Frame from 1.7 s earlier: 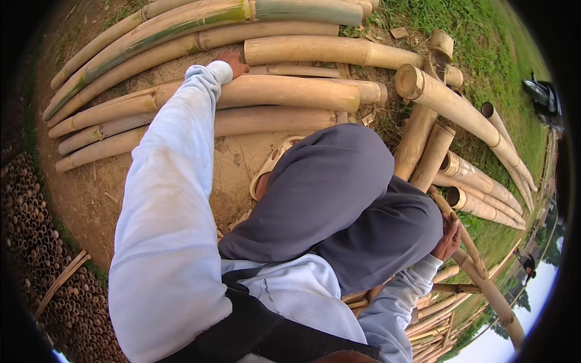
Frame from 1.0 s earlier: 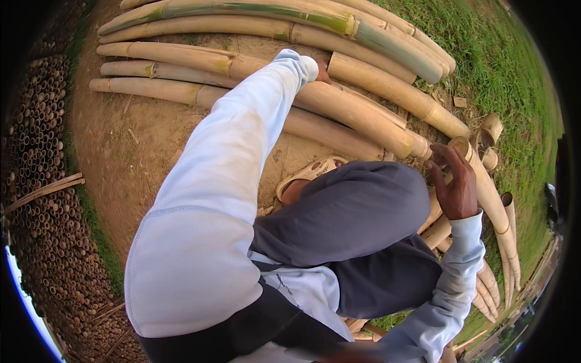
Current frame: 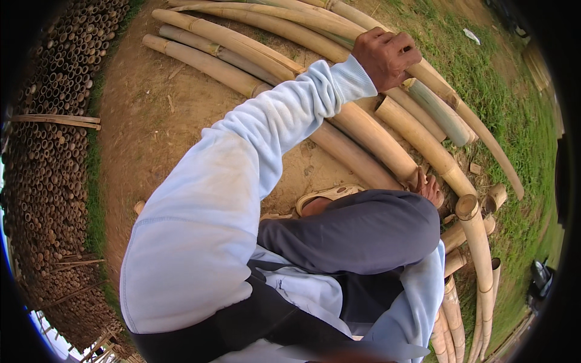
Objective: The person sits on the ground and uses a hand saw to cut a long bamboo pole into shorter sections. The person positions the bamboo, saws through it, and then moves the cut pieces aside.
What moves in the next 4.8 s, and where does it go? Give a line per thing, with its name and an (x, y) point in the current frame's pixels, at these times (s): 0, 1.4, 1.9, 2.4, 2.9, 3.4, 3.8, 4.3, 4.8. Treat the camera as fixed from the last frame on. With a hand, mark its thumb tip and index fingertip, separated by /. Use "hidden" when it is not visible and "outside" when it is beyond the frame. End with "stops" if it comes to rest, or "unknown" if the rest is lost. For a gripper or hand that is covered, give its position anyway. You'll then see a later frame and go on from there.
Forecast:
thin split bamboo strip: (372, 40) (338, 85) (285, 143) (245, 141) (364, 203) stops
long thick bamboo pole: (480, 254) (480, 254) (480, 254) (480, 254) (480, 254) (488, 303) (489, 304) (488, 301) (486, 264)
cut tan bamboo section: (318, 95) (327, 79) stops
left hand: (399, 68)/(410, 61) (390, 139)/(385, 116) (353, 195)/(347, 177) (356, 177)/(359, 173) (481, 188)/(486, 176) (470, 255)/(485, 232) (466, 253)/(478, 237) (464, 249)/(482, 230) (389, 107)/(435, 87)
right hand: (412, 187)/(423, 167) (439, 189)/(446, 183) (406, 232)/(410, 229) (380, 240)/(390, 236) (391, 242)/(407, 228) (445, 275)/(467, 269) (451, 271)/(474, 262) (461, 267)/(479, 264) (433, 294)/(439, 289)

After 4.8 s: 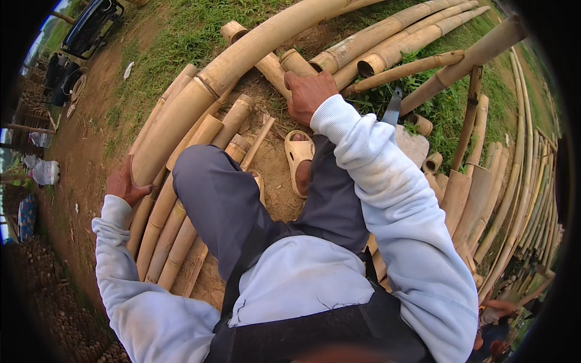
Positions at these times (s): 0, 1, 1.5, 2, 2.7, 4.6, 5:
long thick bamboo pole: (272, 32) (270, 34) (308, 14) (309, 5) (228, 88) (187, 157) (167, 156)
left hand: (148, 188)/(131, 154) (194, 114)/(198, 108) (279, 72)/(252, 54) (263, 78)/(250, 63) (138, 262)/(124, 238) (195, 156)/(187, 151) (158, 212)/(146, 194)
right hand: (297, 97)/(296, 89) (247, 123)/(237, 116) (276, 81)/(267, 58) (254, 80)/(248, 62) (310, 47)/(308, 34) (261, 97)/(240, 84) (260, 133)/(244, 125)

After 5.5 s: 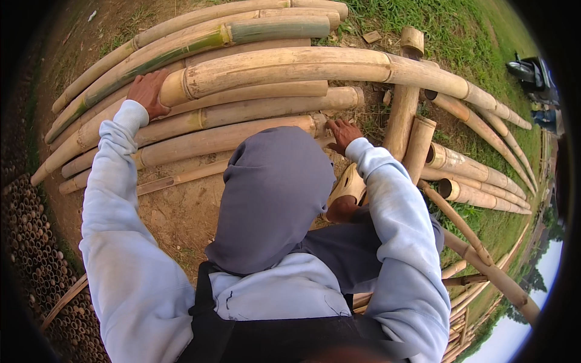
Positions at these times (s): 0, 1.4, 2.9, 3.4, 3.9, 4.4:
thin split bamboo strip: (200, 172) (143, 128) (118, 112) (117, 112) (127, 108) (136, 110)
long thick bamboo pole: (290, 64) (187, 83) (187, 83) (187, 83) (242, 64) (262, 58)
left hand: (165, 110)/(166, 70) (92, 136)/(93, 134) (86, 119)/(79, 125) (98, 120)/(86, 130) (199, 100)/(189, 55) (190, 94)/(190, 61)
right hand: (330, 147)/(329, 126) (337, 99)/(332, 81) (186, 79)/(184, 58) (197, 89)/(193, 68) (213, 79)/(207, 60) (273, 71)/(270, 42)

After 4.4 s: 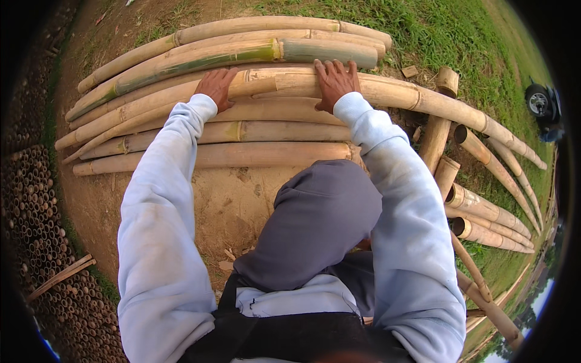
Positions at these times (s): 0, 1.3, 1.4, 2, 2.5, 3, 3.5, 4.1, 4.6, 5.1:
thin split bamboo strip: (172, 108) (193, 119) (194, 120) (182, 134) (166, 146) (218, 128) (205, 128) (146, 113) (151, 106) (153, 96)
long thick bamboo pole: (313, 82) (391, 95) stops
left hand: (230, 102)/(235, 69) (263, 113)/(266, 73) (264, 113)/(267, 73) (261, 114)/(270, 93) (277, 111)/(267, 101) (192, 156)/(170, 129) (178, 138)/(173, 121) (135, 120)/(137, 103) (134, 115)/(136, 100) (130, 104)/(129, 96)
right hand: (318, 95)/(319, 65) (354, 106)/(350, 73) (353, 111)/(349, 72) (336, 97)/(338, 48) (297, 112)/(283, 88) (339, 115)/(337, 98) (361, 131)/(358, 106) (315, 104)/(310, 80) (301, 97)/(295, 73) (281, 85)/(277, 60)

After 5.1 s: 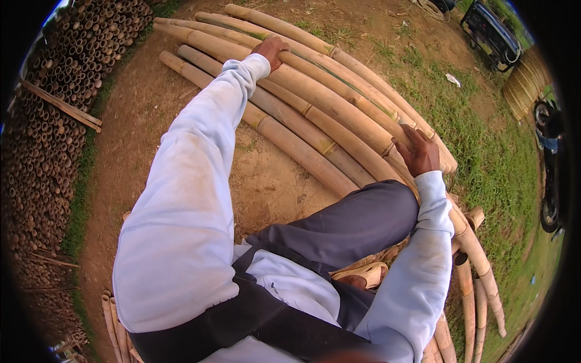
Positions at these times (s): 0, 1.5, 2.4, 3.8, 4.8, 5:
thin split bamboo strip: (313, 72) (318, 90) (330, 92) (381, 122) (331, 94) (332, 96)
hand saw with orange handle: hidden hidden hidden (343, 332) outside outside
left hand: (280, 58)/(285, 53) (353, 143)/(375, 122) (344, 130)/(367, 115) (407, 159)/(411, 147) (408, 177)/(418, 156) (400, 176)/(418, 153)
right hand: (396, 141)/(404, 125) (406, 169)/(416, 150) (413, 177)/(417, 165) (312, 316)/(314, 319) (314, 359)/(317, 360) outside

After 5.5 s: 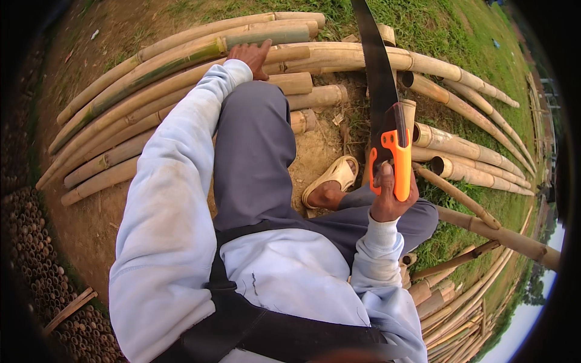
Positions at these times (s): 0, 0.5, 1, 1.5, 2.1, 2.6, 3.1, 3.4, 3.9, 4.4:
thin split bamboo strip: (159, 89) (166, 86) (169, 84) (170, 84) (175, 81) (168, 83) stops
hand saw with orange handle: (385, 104) (327, 96) (326, 99) (325, 95) (316, 70) (320, 112) (318, 90) (314, 72) (324, 105) (328, 141)
left hand: (265, 77)/(266, 45) (261, 76)/(256, 53) stops
right hand: (386, 165)/(386, 164) (328, 142)/(333, 137) (329, 149)/(331, 150) (327, 144)/(330, 151) (316, 110)/(320, 114) (315, 160)/(319, 155) (313, 136)/(319, 138) (317, 121)/(321, 121) (321, 153)/(325, 152) (324, 181)/(326, 178)

